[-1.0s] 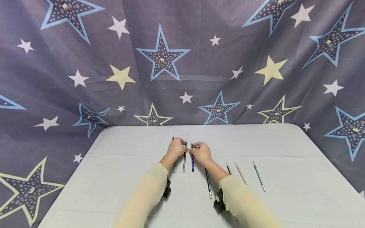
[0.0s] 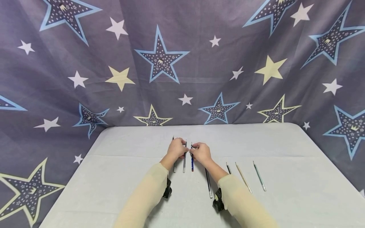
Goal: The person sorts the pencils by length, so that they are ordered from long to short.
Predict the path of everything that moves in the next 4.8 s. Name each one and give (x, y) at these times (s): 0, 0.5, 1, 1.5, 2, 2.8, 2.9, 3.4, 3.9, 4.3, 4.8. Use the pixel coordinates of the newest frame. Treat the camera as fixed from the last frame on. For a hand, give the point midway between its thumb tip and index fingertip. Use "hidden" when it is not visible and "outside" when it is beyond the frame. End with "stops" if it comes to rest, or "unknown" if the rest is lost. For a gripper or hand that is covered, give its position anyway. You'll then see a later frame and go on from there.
blue patterned pencil: (192, 157) (203, 165) stops
dark pencil with silver end: (229, 170) (229, 170) (229, 170) (229, 170) (229, 170) (238, 184) (238, 184) (238, 184) (236, 183) (233, 182) (228, 180)
left hand: (183, 147) (185, 144) (192, 148) (199, 160) (204, 170) (208, 174) (208, 174) (205, 173) stops
right hand: (188, 148) (191, 146) (200, 147) (213, 156) (223, 164) (225, 172) (225, 172) (228, 172) (225, 174) (222, 172) (218, 170)

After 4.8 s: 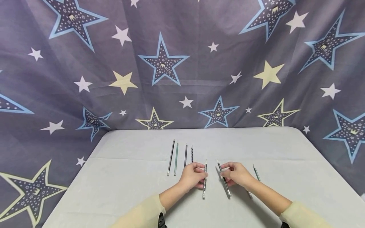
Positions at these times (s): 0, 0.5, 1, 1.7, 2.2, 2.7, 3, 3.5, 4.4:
black and silver striped pencil: (205, 180) (206, 177) (207, 178) (207, 177) (207, 174) (206, 167) (205, 163) (203, 160) (204, 160)
left hand: (203, 171) (203, 169) (204, 169) (204, 168) (204, 165) (203, 158) (202, 155) stops

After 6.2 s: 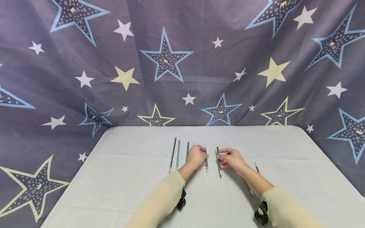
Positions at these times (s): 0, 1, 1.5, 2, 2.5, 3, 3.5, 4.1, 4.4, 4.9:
left hand: (203, 153) (203, 153) (203, 153) (204, 152) (203, 153) (204, 152) (206, 150) (223, 161) (229, 164) (233, 168)
right hand: (214, 153) (210, 151) (210, 151) (209, 152) (209, 152) (209, 152) (216, 150) (231, 153) (237, 155) (247, 158)

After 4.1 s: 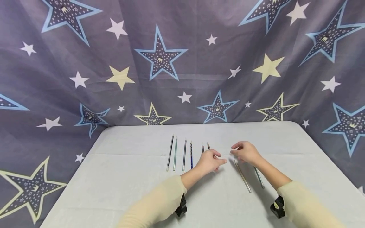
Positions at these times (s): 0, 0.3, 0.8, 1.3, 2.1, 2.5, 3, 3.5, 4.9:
tan wooden pencil: (243, 177) (243, 177) (243, 177) (243, 177) (243, 177) (239, 175) (236, 174) (236, 174) (231, 166)
green pencil: (258, 176) (258, 176) (258, 176) (258, 176) (258, 172) (257, 170) (256, 171) (255, 169) (243, 166)
left hand: (220, 158) (226, 161) (230, 164) (234, 167) (238, 169) (235, 169) (233, 168) (234, 167) (226, 160)
right hand: (227, 150) (233, 152) (243, 155) (249, 160) (250, 165) (249, 165) (249, 166) (249, 164) (239, 158)

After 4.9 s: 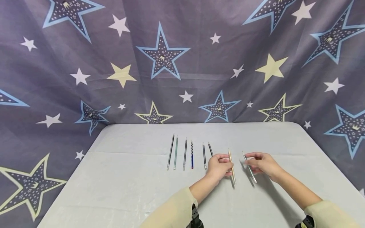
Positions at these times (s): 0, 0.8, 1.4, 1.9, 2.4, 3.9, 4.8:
tan wooden pencil: (232, 167) (233, 165) (229, 157) (227, 152) (225, 151) (227, 156) (226, 156)
green pencil: (249, 167) (248, 165) (247, 164) (247, 164) (246, 165) (246, 163) (240, 155)
left hand: (228, 160) (228, 159) (224, 151) (223, 146) (221, 145) (222, 150) (222, 150)
right hand: (240, 158) (239, 156) (238, 155) (239, 155) (238, 156) (238, 155) (234, 147)

